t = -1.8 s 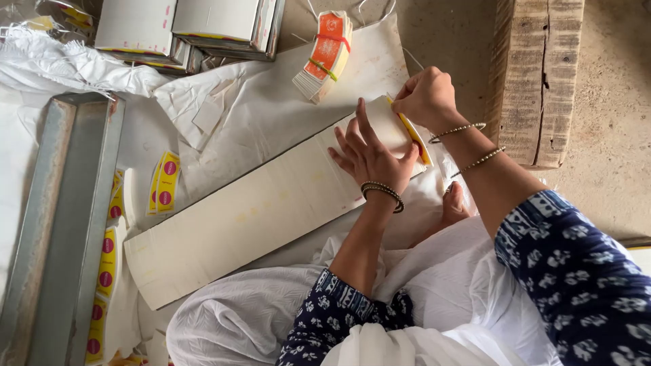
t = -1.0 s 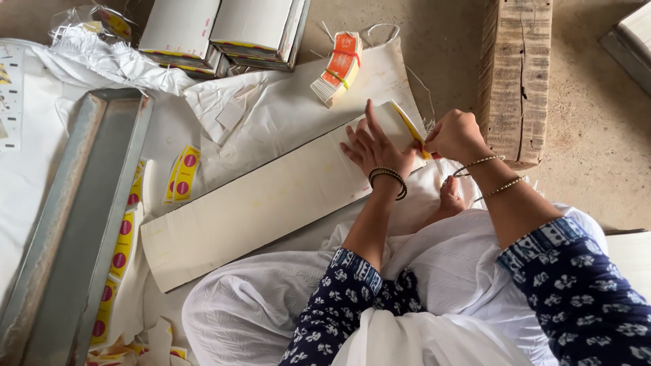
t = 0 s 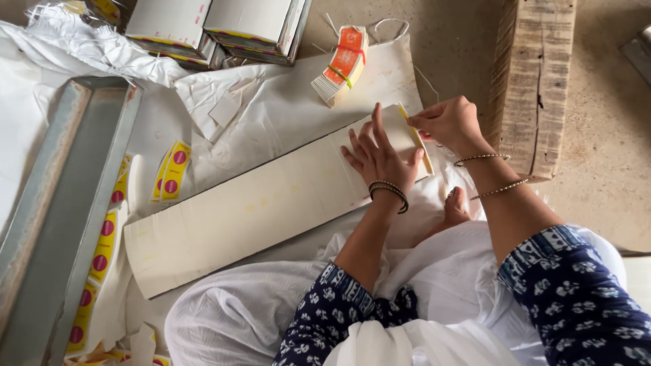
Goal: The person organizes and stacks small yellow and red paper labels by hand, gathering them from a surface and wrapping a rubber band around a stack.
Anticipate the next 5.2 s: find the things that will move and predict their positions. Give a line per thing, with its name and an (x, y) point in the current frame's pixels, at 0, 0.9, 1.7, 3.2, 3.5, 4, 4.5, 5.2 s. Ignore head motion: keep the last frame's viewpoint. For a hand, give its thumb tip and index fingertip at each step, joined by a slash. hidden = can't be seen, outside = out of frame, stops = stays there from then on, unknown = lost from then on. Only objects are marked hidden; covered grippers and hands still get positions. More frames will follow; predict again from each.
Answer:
rubber-banded bundle of orange labels: (343, 65) (343, 65) (343, 65) (343, 65) (343, 65) (343, 65) (343, 65) (346, 25)
left hand: (421, 151)/(375, 107) (421, 152)/(377, 103) (421, 153)/(382, 101) (420, 155)/(387, 104) (418, 154)/(386, 104) (415, 154)/(385, 103) (416, 152)/(385, 104) (356, 39)/(334, 1)
right hand: (412, 122)/(418, 120) (411, 112)/(414, 111) (434, 151)/(440, 146) (418, 116)/(422, 114) (417, 116)/(420, 115) (432, 150)/(437, 148) (439, 159)/(442, 152) (515, 11)/(512, 11)

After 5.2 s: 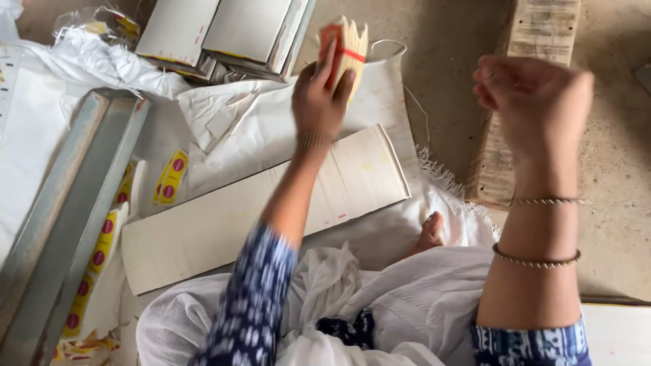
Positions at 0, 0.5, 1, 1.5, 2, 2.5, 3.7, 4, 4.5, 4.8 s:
long metal tray packed with labels: (264, 208) (264, 208) (264, 208) (264, 208) (264, 208) (309, 221) (296, 195) (265, 219) stops
rubber-banded bundle of orange labels: (342, 59) (399, 103) (400, 116) (429, 165) (396, 175) outside (140, 243) (194, 253) (238, 264) (17, 282)
left hand: (353, 70)/(333, 36) (393, 115)/(386, 82) (408, 138)/(408, 108) (417, 188)/(427, 162) (388, 183)/(386, 159) outside (164, 248)/(130, 236) (177, 265)/(159, 254) (259, 282)/(196, 255) (31, 285)/outside
right hand: (492, 62)/(490, 61) outside/(626, 76) (638, 77)/(609, 68) outside (553, 83)/(548, 93) (345, 234)/(370, 243) (397, 134)/(385, 128) (351, 172)/(344, 166) (279, 250)/(247, 258) (348, 134)/(310, 132)

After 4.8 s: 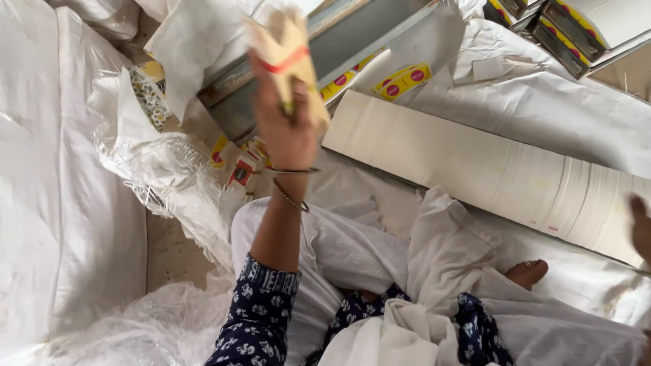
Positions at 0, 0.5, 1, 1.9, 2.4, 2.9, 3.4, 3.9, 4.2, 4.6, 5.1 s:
long metal tray packed with labels: (490, 179) (497, 180) (499, 181) (498, 163) stops
rubber-banded bundle of orange labels: (287, 71) (329, 73) (379, 83) (448, 140) (577, 141) (603, 150) (638, 223) outside outside outside outside
left hand: (299, 81)/(253, 54) (331, 90)/(306, 61) (380, 100)/(378, 72) (446, 157)/(454, 123) (567, 149)/(581, 113) (583, 171)/(607, 146) (622, 234)/outside outside outside (626, 236)/outside outside

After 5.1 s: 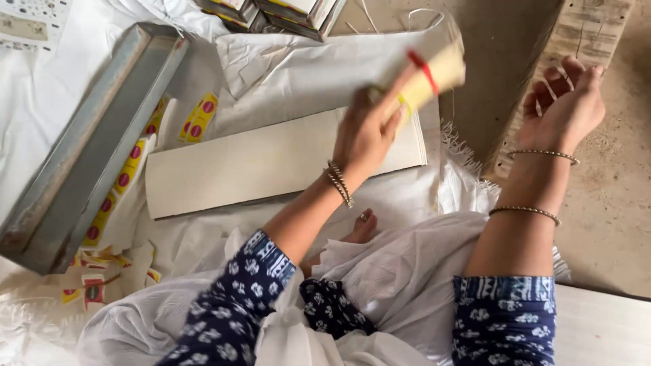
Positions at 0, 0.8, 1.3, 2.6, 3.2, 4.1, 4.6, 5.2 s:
long metal tray packed with labels: (287, 160) (287, 160) (287, 160) (249, 166) (256, 151) (300, 178) (293, 184) (293, 188)
rubber-banded bundle of orange labels: (422, 77) (455, 79) (434, 137) (374, 67) stops
left hand: (401, 108)/(407, 70) (427, 123)/(436, 89) (402, 153)/(424, 132) (103, 201)/(119, 198) (114, 201)/(123, 191) (168, 201)/(163, 217) (170, 199)/(155, 207) (191, 189)/(159, 172)
right hand: (606, 70)/(563, 63) (639, 72)/(589, 58) (590, 59)/(546, 66) (437, 125)/(429, 127) (434, 125)/(429, 120) (438, 145)/(446, 145) (437, 149)/(445, 151) (438, 118)/(426, 106)

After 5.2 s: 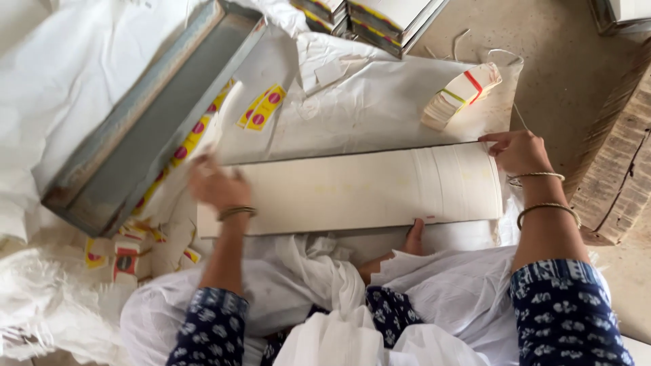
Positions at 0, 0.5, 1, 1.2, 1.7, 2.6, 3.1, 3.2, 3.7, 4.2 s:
long metal tray packed with labels: (351, 190) (350, 168) stops
rubber-banded bundle of orange labels: (460, 95) (475, 66) (514, 87) (499, 115) (514, 91) (483, 58) (498, 150) (505, 141) (495, 183) (401, 98)
left hand: (237, 171)/(212, 147) (463, 85)/(465, 54) (484, 108)/(491, 91) (473, 125)/(489, 102) (493, 104)/(497, 80) (473, 67)/(458, 27) (481, 165)/(503, 150) (491, 153)/(507, 137) (481, 190)/(506, 182) (384, 92)/(381, 59)
right hand: (495, 150)/(485, 137) (575, 98)/(570, 94) (632, 69)/(622, 67) (648, 72)/(638, 70) (635, 74)/(629, 73) (594, 82)/(599, 74) outside/(648, 75) (641, 90)/(642, 82) outside (479, 133)/(490, 128)

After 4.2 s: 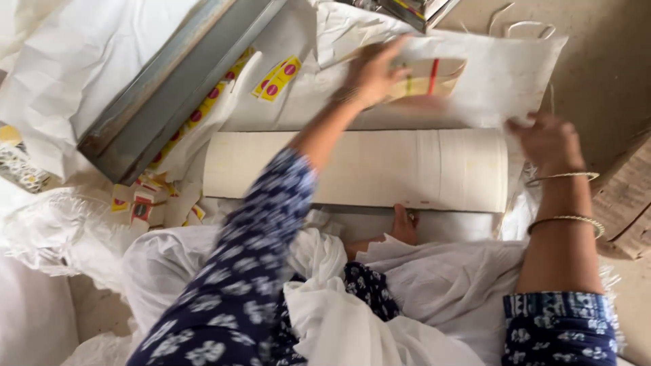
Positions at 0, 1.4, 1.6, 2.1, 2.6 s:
long metal tray packed with labels: (356, 169) (294, 115) (299, 119) (327, 145) (336, 142)
rubber-banded bundle of orange labels: (425, 79) (387, 73) stops
left hand: (406, 71)/(406, 34) (151, 121)/(160, 121) (164, 120)/(172, 118) (242, 119)/(232, 103) (392, 107)/(397, 106)
right hand: (508, 124)/(522, 119) (448, 131)/(484, 120) (447, 136)/(482, 123) (481, 136)/(474, 141) (473, 139)/(471, 137)

